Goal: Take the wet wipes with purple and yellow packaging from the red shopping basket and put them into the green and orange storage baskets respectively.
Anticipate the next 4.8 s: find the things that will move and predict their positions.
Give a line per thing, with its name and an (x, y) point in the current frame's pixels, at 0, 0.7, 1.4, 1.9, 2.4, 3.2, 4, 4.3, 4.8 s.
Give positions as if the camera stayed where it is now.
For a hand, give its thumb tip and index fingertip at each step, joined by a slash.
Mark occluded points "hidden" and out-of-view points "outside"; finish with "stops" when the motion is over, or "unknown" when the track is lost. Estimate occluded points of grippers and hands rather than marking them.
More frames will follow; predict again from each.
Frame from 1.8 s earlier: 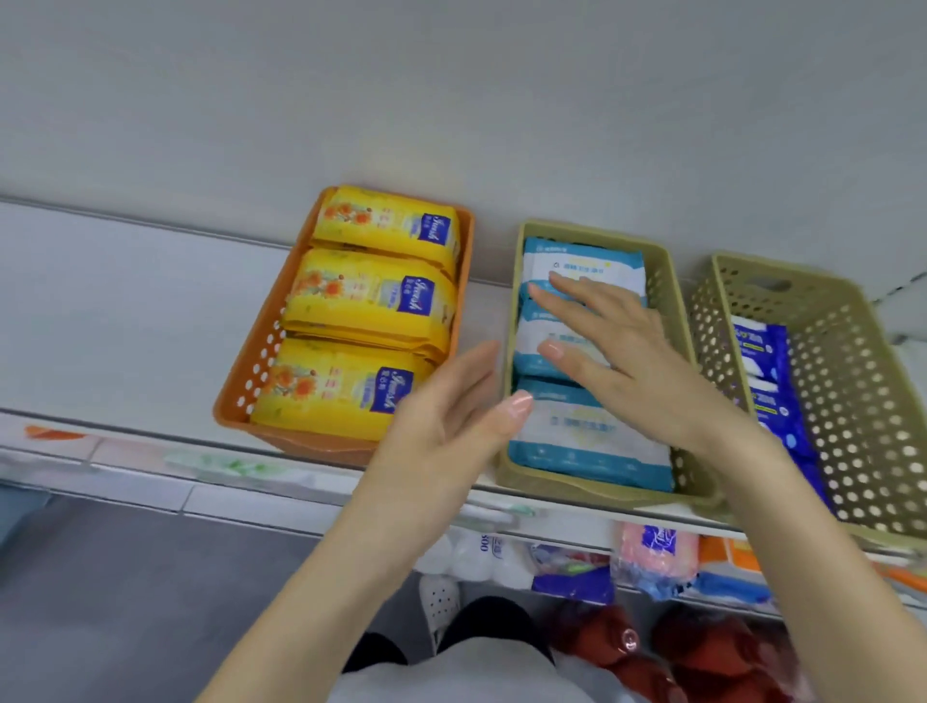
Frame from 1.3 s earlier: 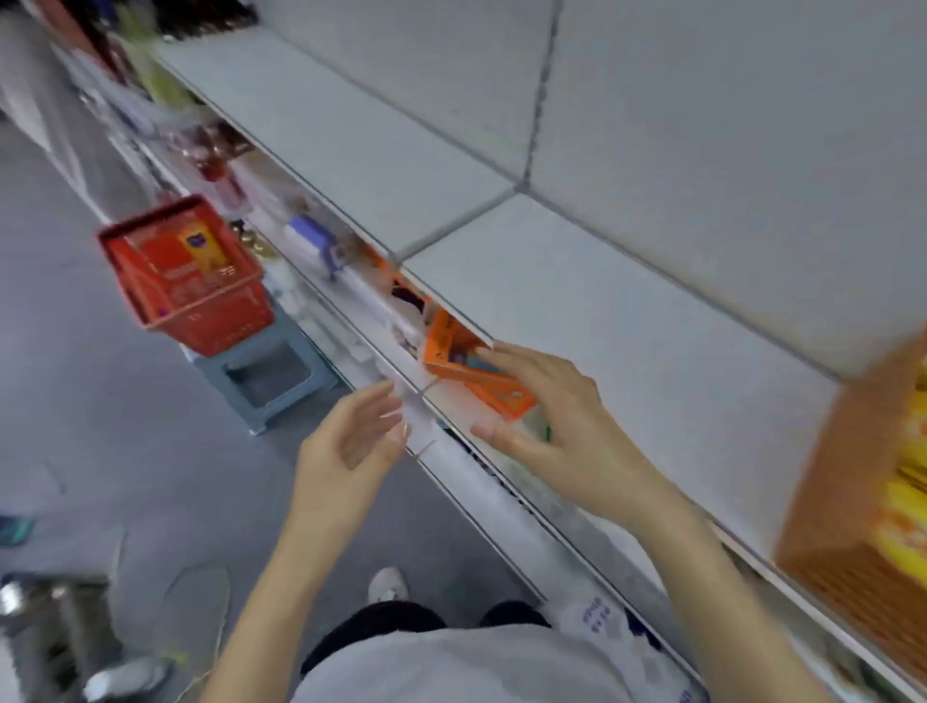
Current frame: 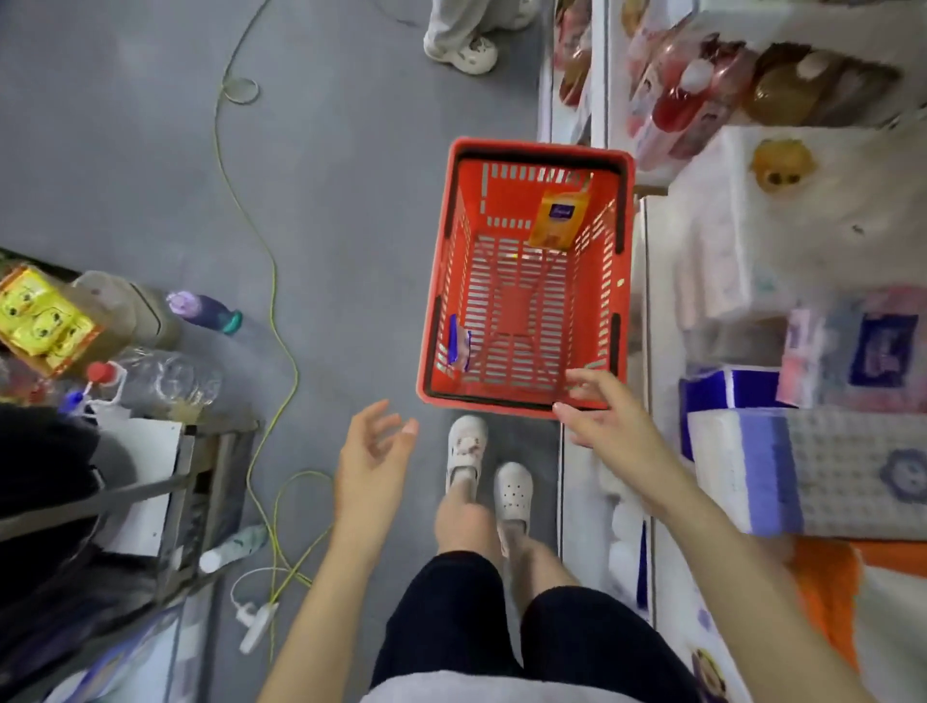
purple and white alcohol wipes pack: (456, 342) (449, 331) (510, 263) (504, 291) (492, 290) (507, 299) hidden hidden hidden
yellow floral wet wipes pack: (558, 219) (558, 219) (558, 219) (558, 219) (550, 221) (609, 308) hidden hidden hidden
left hand: (409, 422)/(394, 401) (432, 326)/(449, 331) (526, 277)/(510, 263) (502, 296)/(505, 295) (506, 312)/(501, 304) (501, 328)/(499, 307) unknown
right hand: (553, 406)/(559, 372) (452, 332)/(450, 333) (547, 263)/(539, 266) (551, 245)/(574, 237) (534, 222)/(554, 220) (606, 293)/(616, 288) unknown

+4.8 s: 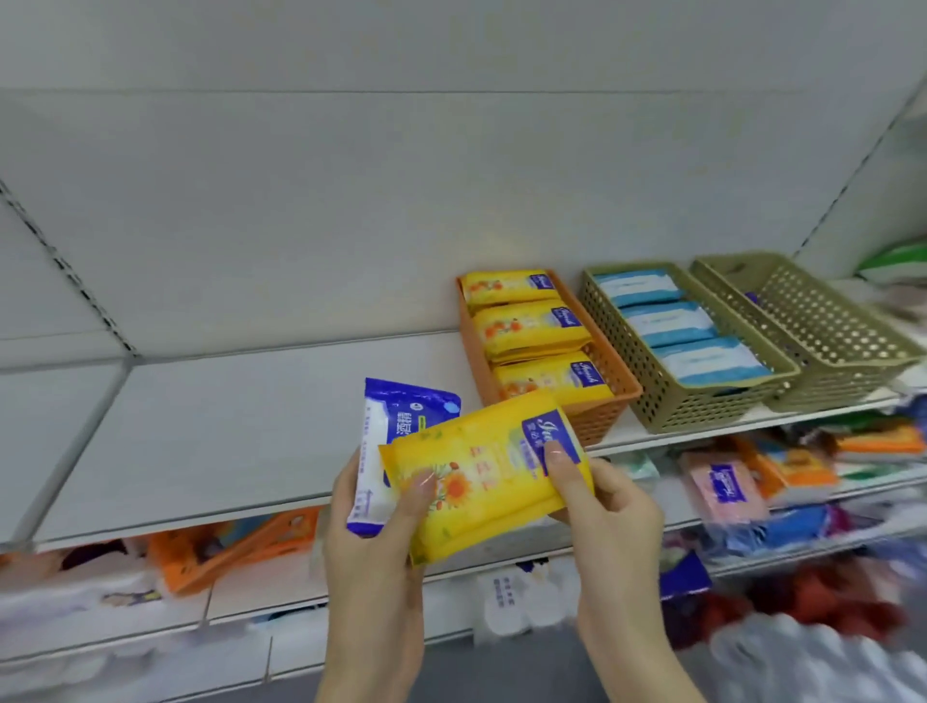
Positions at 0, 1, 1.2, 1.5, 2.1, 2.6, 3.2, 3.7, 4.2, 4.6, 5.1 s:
purple and white alcohol wipes pack: (403, 452) (438, 309) (432, 299) (462, 291) (649, 275) (838, 271) (920, 263) (890, 287) (842, 346) (834, 358) (836, 356)
yellow floral wet wipes pack: (485, 473) (547, 386) (546, 387) stops
left hand: (434, 480)/(392, 428) (418, 332)/(408, 326) (409, 317)/(398, 311) (431, 306)/(429, 304) (596, 278)/(602, 292) (768, 289)/(751, 293) (835, 289)/(836, 290) (827, 309)/(816, 290) (825, 322)/(791, 309) stops
right hand: (556, 446)/(541, 474) (576, 358)/(586, 370) (578, 364)/(590, 365) (575, 368)/(587, 337) (680, 304)/(671, 296) (835, 305)/(803, 305) (882, 290)/(859, 277) (860, 304)/(849, 304) (806, 368)/(810, 356) (801, 375)/(796, 356) (781, 360)/(750, 337)

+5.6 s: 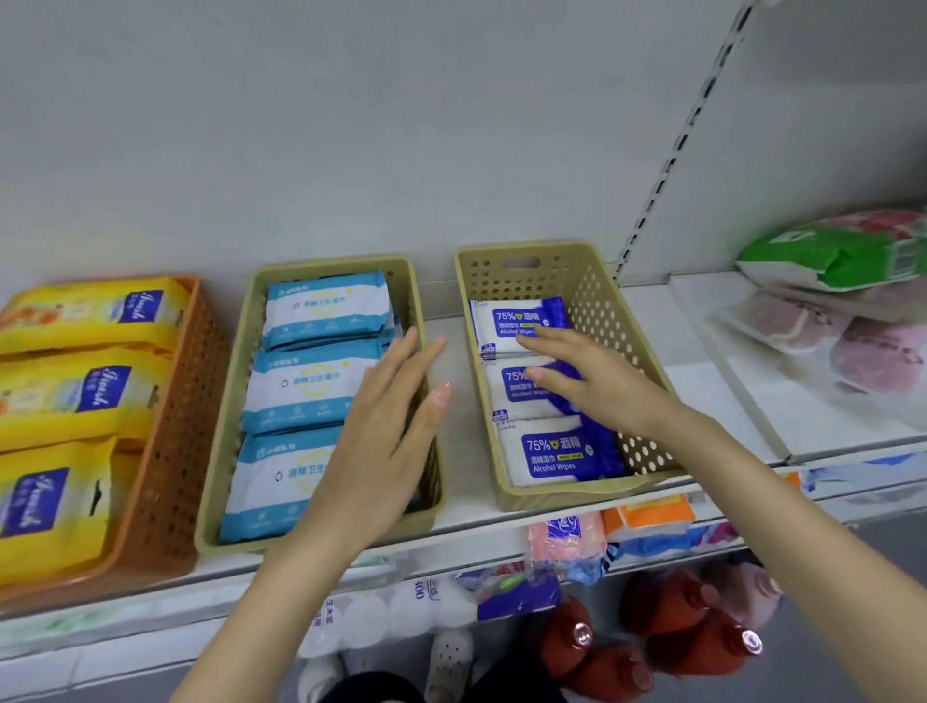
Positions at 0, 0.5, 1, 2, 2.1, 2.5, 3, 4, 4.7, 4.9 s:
left hand: (453, 386)/(454, 332) outside outside outside outside outside (24, 318)/(76, 282) (194, 333)/(236, 278) (319, 317)/(353, 306) (317, 316)/(353, 307)
right hand: (527, 372)/(515, 334) (174, 407)/(162, 342) outside/(13, 367) outside/(28, 369) outside/(30, 372) outside/(37, 370) outside (234, 407)/(286, 339) (242, 435)/(272, 356) (242, 434)/(268, 357)

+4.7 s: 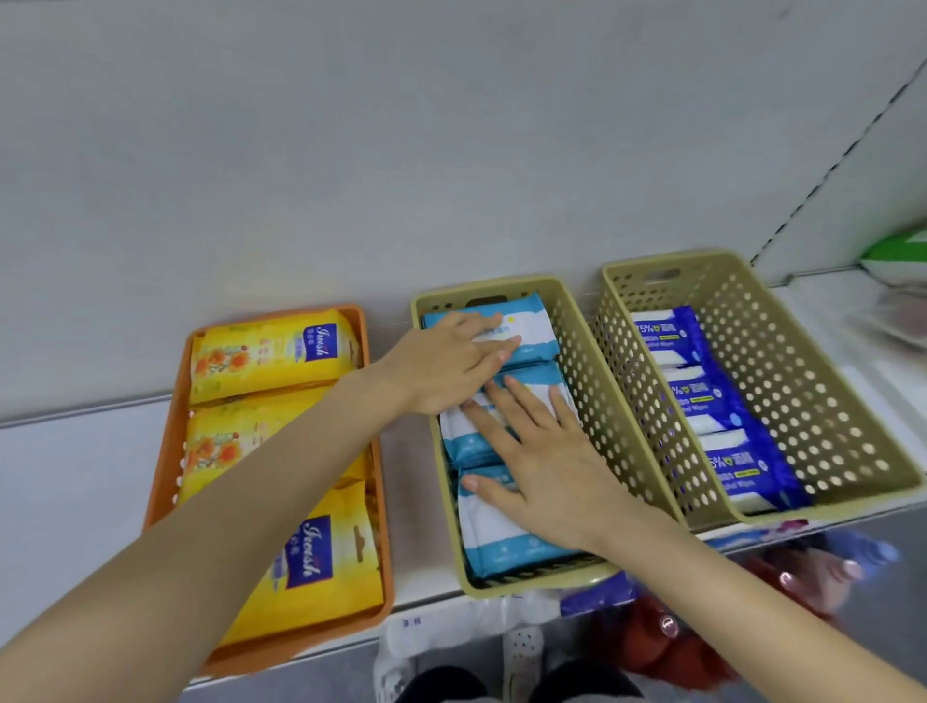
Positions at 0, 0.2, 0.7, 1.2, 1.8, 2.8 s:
left hand: (504, 347)/(520, 331) (500, 345)/(519, 331) (595, 283)/(591, 270) (671, 329)/(657, 298) (668, 325)/(658, 302) (663, 316)/(654, 280)
right hand: (468, 472)/(469, 389) (467, 471)/(463, 390) (711, 341)/(693, 289) (635, 369)/(629, 327) (639, 362)/(629, 327) (689, 457)/(670, 348)

